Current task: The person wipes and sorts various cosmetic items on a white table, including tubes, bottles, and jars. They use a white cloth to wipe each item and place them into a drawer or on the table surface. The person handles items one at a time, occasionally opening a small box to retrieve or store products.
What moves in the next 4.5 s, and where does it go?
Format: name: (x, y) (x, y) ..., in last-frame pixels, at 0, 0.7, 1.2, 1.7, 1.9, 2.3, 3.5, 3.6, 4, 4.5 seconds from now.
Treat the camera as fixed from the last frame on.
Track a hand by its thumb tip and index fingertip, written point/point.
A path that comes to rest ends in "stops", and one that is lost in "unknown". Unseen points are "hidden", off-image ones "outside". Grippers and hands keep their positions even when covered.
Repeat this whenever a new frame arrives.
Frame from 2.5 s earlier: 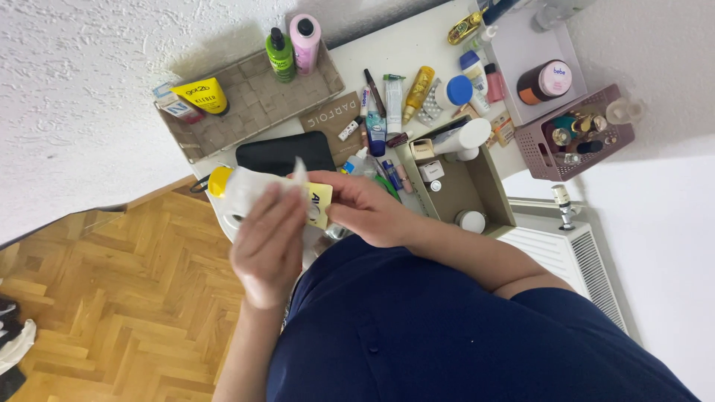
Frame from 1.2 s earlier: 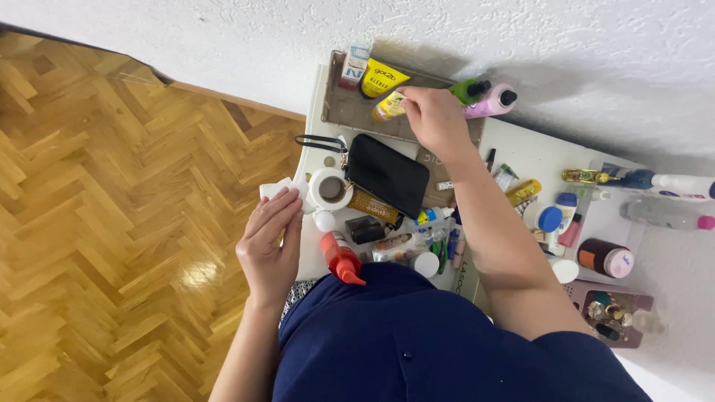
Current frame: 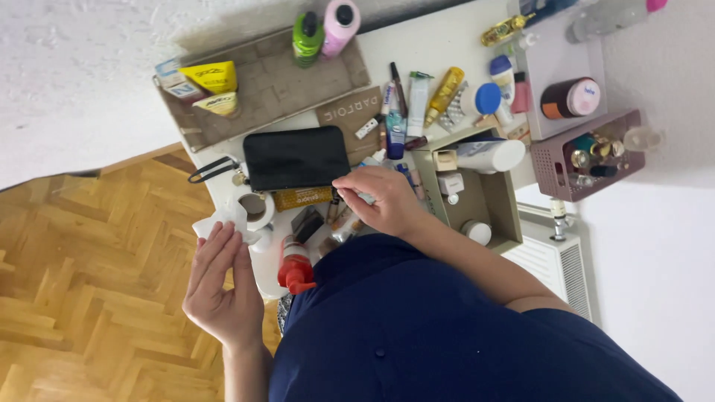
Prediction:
white wiping cloth: (223, 221) (274, 198) (212, 234) (213, 232) (207, 233) (202, 224) (245, 216) (247, 218) (235, 248) (365, 298)
white and green Arnika tube: (418, 104) (418, 104) (415, 71) (377, 76) (358, 64) (349, 62) (343, 62) stops
golden yellow oil bottle: (444, 95) (444, 95) (444, 95) (444, 95) (444, 95) (444, 95) (444, 95) (433, 80) (406, 121) (352, 276)
left hand: (240, 243)/(240, 237) (282, 222)/(284, 215) (239, 247)/(235, 241) (239, 247)/(236, 243) (234, 248)/(230, 244) (226, 243)/(221, 237) (247, 236)/(245, 227) (244, 240)/(245, 229) (226, 255)/(213, 236) (384, 329)/(409, 318)
right hand: (341, 188)/(334, 185) (419, 113)/(428, 79) (409, 92)/(443, 53) (377, 86)/(372, 65) (353, 75)/(360, 55) (349, 74)/(352, 52) (422, 111)/(447, 67) (417, 100)/(451, 66) (403, 150)/(412, 97) (371, 274)/(379, 246)

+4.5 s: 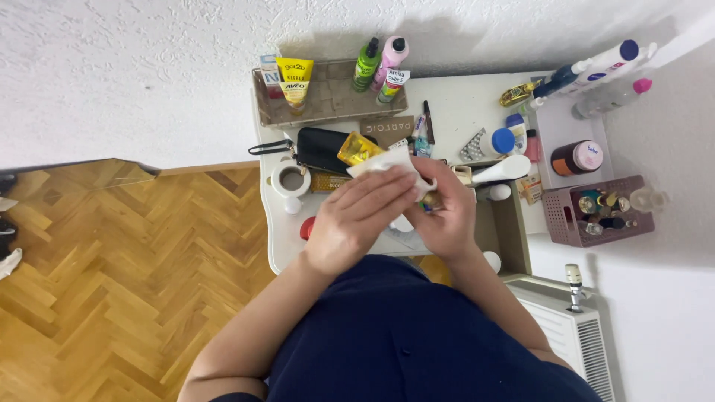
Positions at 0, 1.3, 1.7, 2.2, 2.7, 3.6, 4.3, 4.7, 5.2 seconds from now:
white wiping cloth: (389, 169) (375, 267) (282, 223) (258, 169) (280, 161) (346, 206) (256, 293) (257, 252) (368, 201)
golden yellow oil bottle: (380, 163) (454, 223) (357, 75) (348, 77) (345, 71) hidden (346, 69) stops
small gold patterned box: (330, 182) (330, 182) (330, 182) (330, 182) (330, 182) (330, 182) (328, 178) (342, 175) (405, 189)
left hand: (399, 201)/(421, 195) (364, 280)/(375, 270) (279, 235)/(282, 224) (254, 182)/(256, 171) (270, 171)/(272, 163) (337, 218)/(341, 211) (248, 307)/(245, 299) (245, 259)/(247, 250) (391, 187)/(381, 171)
right hand: (392, 189)/(404, 157) (471, 246)/(477, 213) (370, 74)/(353, 56) (350, 59)/(353, 71) (354, 55)/(346, 58) (502, 237)/(506, 237) (351, 191)/(334, 176) (354, 190)/(348, 166) (404, 208)/(419, 176)

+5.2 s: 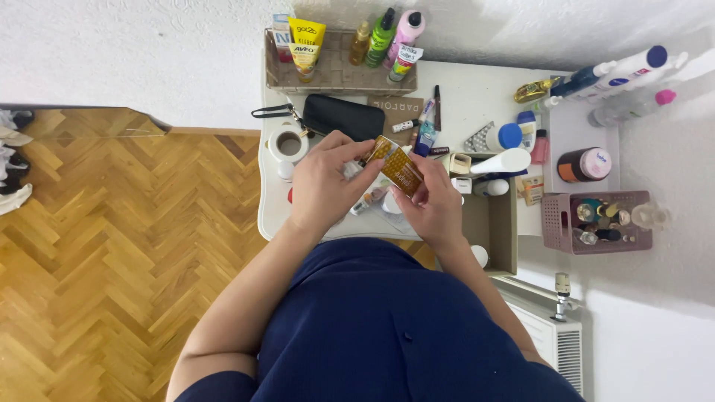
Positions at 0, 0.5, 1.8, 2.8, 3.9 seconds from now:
white wiping cloth: (355, 172) (391, 210) (247, 145) (230, 151) (230, 162)
small gold patterned box: (395, 166) (418, 197) (348, 44) (333, 39) (333, 39)
left hand: (379, 161)/(373, 143) (418, 216)/(413, 189) (270, 135)/(256, 110) (247, 138)/(242, 126) (248, 146)/(240, 134)
right hand: (393, 187)/(413, 157) (415, 217)/(433, 191) (349, 56)/(349, 29) (345, 43)/(346, 12) (336, 43)/(336, 4)

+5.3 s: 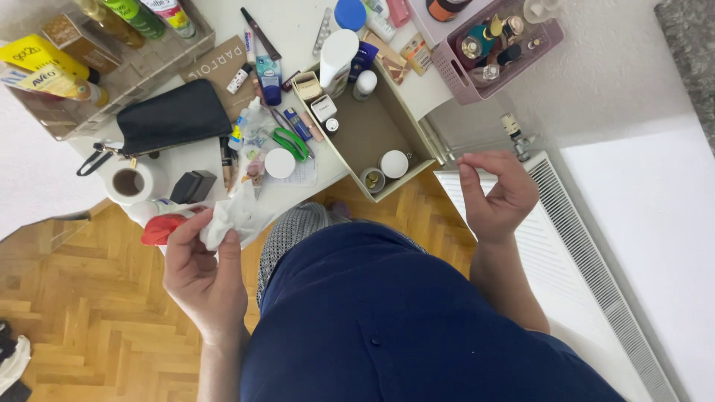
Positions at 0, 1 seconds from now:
white wiping cloth: (231, 217) (295, 143)
left hand: (231, 229)/(210, 215) (293, 158)/(279, 150)
right hand: (465, 160)/(467, 161) (403, 41)/(402, 28)

